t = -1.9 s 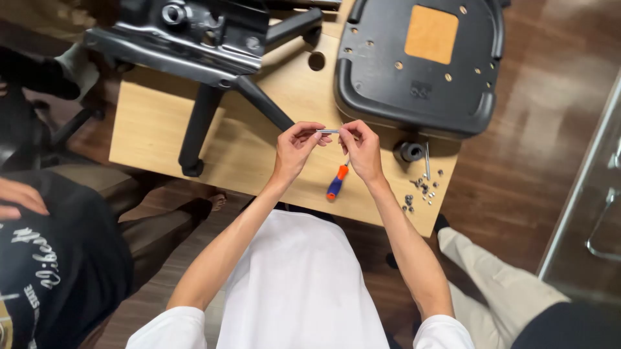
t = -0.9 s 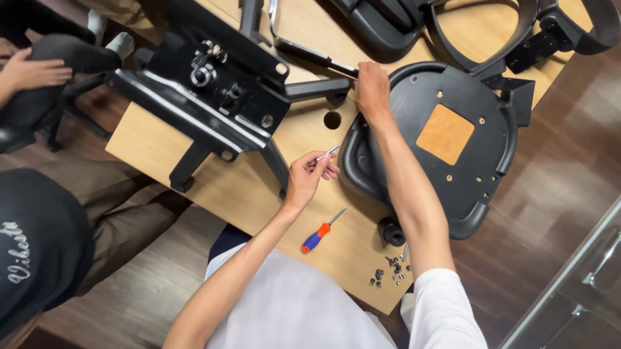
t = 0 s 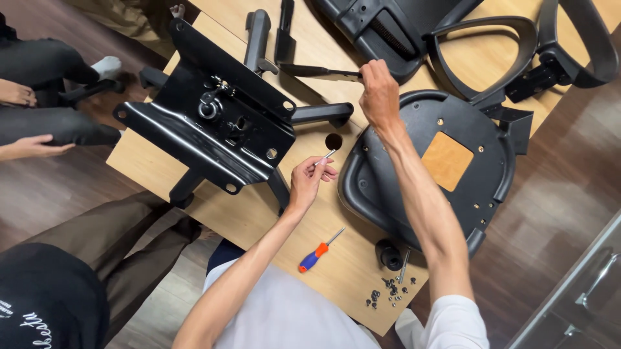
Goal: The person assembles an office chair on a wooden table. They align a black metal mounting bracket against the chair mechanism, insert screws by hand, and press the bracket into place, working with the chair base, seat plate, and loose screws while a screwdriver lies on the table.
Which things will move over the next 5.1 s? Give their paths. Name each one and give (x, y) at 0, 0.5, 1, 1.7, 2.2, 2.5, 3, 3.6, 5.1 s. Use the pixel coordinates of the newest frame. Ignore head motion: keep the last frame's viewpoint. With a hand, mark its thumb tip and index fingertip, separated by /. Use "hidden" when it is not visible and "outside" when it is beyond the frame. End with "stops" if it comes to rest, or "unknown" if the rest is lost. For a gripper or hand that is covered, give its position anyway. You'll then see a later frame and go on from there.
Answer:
silver metal pin: (326, 157) (319, 155) (352, 153) (342, 201) hidden hidden hidden hidden (150, 133)
black bent metal bracket: (309, 71) (339, 112) (370, 212) (379, 270) (357, 277) (338, 264) (253, 261) (195, 266) (209, 240)
wheeled chair base with mechanism: (218, 121) (218, 121) (218, 121) (218, 121) (218, 121) (218, 121) (218, 121) (218, 121) (202, 117)
left hand: (324, 159)/(332, 161) (314, 160)/(323, 161) (345, 159)/(354, 163) (340, 208)/(347, 209) (319, 224)/(329, 227) (291, 220)/(302, 222) (210, 196)/(225, 194) (164, 178)/(168, 167) (176, 161)/(146, 134)
right hand: (367, 78)/(365, 76) (406, 119)/(399, 112) (441, 278)/(434, 266) outside/(448, 299) (398, 297)/(425, 292) (382, 285)/(393, 273) (314, 286)/(331, 257) (233, 298)/(251, 257) (239, 274)/(268, 226)

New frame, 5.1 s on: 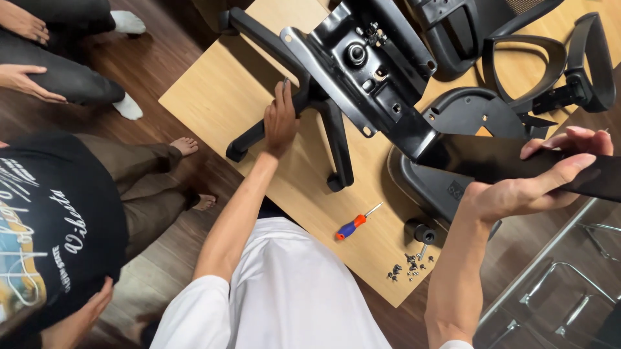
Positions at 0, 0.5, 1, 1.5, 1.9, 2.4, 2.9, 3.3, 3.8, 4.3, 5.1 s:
silver metal pin: (284, 82) (288, 110) (269, 106) hidden hidden hidden hidden hidden hidden (429, 209) (437, 210)
black bent metal bracket: (471, 157) (477, 158) (489, 162) (479, 160) (465, 173) (428, 179) (422, 192) (426, 220) (423, 257) (419, 280) (433, 274)
wheeled chair base with mechanism: (328, 78) (326, 93) (313, 87) (306, 80) (313, 90) (321, 98) (307, 121) (315, 141) (327, 151) (340, 163) (340, 163)
black seat with orange square: (464, 136) (464, 136) (464, 136) (464, 136) (464, 136) (464, 136) (464, 136) (464, 136) (464, 136) (464, 136) (476, 189)
left hand: (295, 115)/(286, 82) (297, 137)/(289, 115) (276, 141)/(265, 114) (269, 126)/(262, 108) (277, 111)/(279, 102) (303, 120)/(299, 104) (314, 123)/(312, 110) (330, 138)/(329, 127) (353, 162)/(354, 153) (407, 216)/(415, 213) (424, 229)/(431, 211)
right hand: (591, 159)/(593, 133) (606, 162)/(597, 140) (620, 168)/(615, 145) (595, 165)/(592, 144) (569, 168)/(565, 154) (508, 168)/(504, 154) (484, 180)/(482, 169) (489, 217)/(486, 206) (484, 266)/(483, 254) (475, 295)/(475, 285) (482, 285)/(478, 274)

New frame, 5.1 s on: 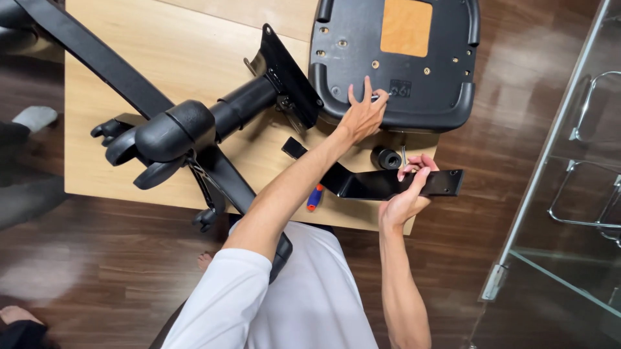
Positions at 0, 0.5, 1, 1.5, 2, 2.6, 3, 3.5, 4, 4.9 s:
silver metal pin: (380, 95) (377, 88) (379, 83) (368, 82) (255, 120) hidden hidden hidden hidden hidden
black bent metal bracket: (369, 185) (363, 187) (360, 188) (359, 185) (340, 186) (318, 178) (309, 176) (315, 169) (314, 166) (302, 171)
left hand: (379, 125)/(373, 102) (378, 119)/(371, 90) (378, 120)/(371, 88) (353, 105)/(367, 94) (265, 143)/(260, 139) (264, 182)/(258, 167) (264, 176)/(256, 174) (275, 174)/(270, 172) (276, 171)/(273, 171) (272, 168)/(272, 169)
right hand: (427, 169)/(422, 157) (423, 171)/(418, 159) (419, 170)/(415, 158) (420, 165)/(414, 155) (412, 155)/(404, 144) (381, 137)/(373, 132) (363, 127)/(351, 124) (356, 127)/(343, 124) (351, 129)/(335, 134) (292, 199)/(302, 174)

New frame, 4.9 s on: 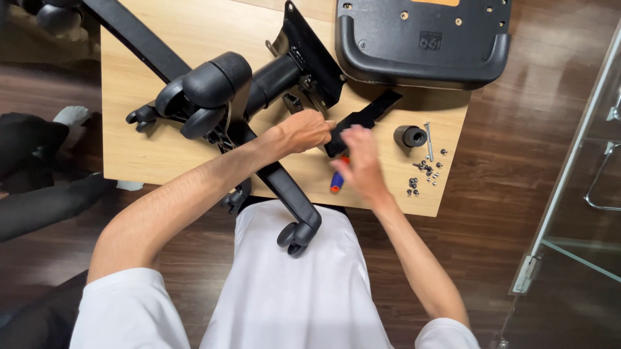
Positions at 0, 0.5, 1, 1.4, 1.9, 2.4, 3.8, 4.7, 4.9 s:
silver metal pin: hidden (376, 118) (378, 133) (379, 141) (363, 152) stops
black bent metal bracket: (340, 139) (356, 140) (341, 144) (359, 135) (317, 172) (326, 149) (324, 147) (342, 151) (342, 148)
wheeled chair base with mechanism: (250, 95) (250, 95) (250, 95) (250, 95) (250, 95) (206, 105) (186, 94) (210, 92) (210, 92)
left hand: (310, 136)/(310, 138) (355, 131)/(358, 130) (368, 160)/(368, 163) (365, 156)/(361, 155) (374, 139)/(381, 134) (240, 138)/(232, 129) (202, 130)/(168, 113) (287, 113)/(285, 103) (286, 110)/(289, 106)
right hand: (333, 161)/(343, 133) (319, 151)/(320, 148) (308, 165)/(311, 170) (311, 180)/(315, 177) (315, 177)/(314, 167) (310, 164)/(309, 158) (299, 155)/(305, 154) (303, 155)/(309, 146) (304, 150)/(310, 147)

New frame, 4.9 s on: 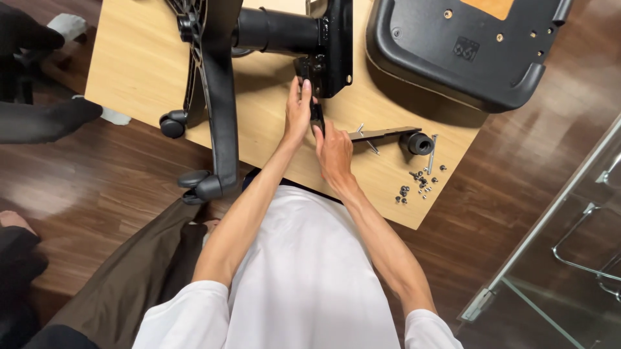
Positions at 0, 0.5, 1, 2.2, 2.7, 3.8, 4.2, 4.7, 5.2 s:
black bent metal bracket: (353, 138) (355, 141) (357, 142) (360, 142) (364, 143) (337, 132) (333, 131) (327, 135) (321, 134)
left hand: (307, 83)/(310, 80) (299, 75)/(310, 77) (301, 75)/(317, 85) (311, 88)/(316, 84) (311, 93)/(311, 84) (299, 77)/(323, 80) (302, 75)/(320, 80) (303, 81)/(315, 82) (302, 78)/(318, 85)
right hand: (316, 128)/(322, 127) (319, 126)/(324, 130) (322, 125)/(325, 128) (325, 128)/(328, 129) (329, 128)/(332, 129) (334, 118)/(341, 112) (331, 115)/(338, 110) (324, 124)/(332, 121) (320, 123)/(328, 118)

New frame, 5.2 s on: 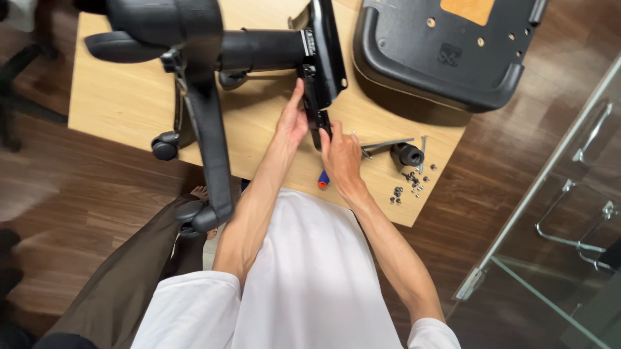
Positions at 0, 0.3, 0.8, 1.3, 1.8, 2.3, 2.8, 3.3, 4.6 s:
silver metal pin: (367, 154) (367, 154) (365, 152) (365, 157) (322, 76) (313, 67) (312, 67) (311, 68) hidden
black bent metal bracket: (322, 140) (322, 145) (332, 148) (333, 148) (333, 151) stops
right hand: (323, 131)/(330, 125) (333, 137)/(339, 130) (362, 156)/(368, 154) (365, 161)/(367, 159) (330, 80)/(330, 75) (317, 70)/(317, 67) (320, 66)/(321, 67) (321, 67)/(321, 67) (310, 70)/(317, 71)

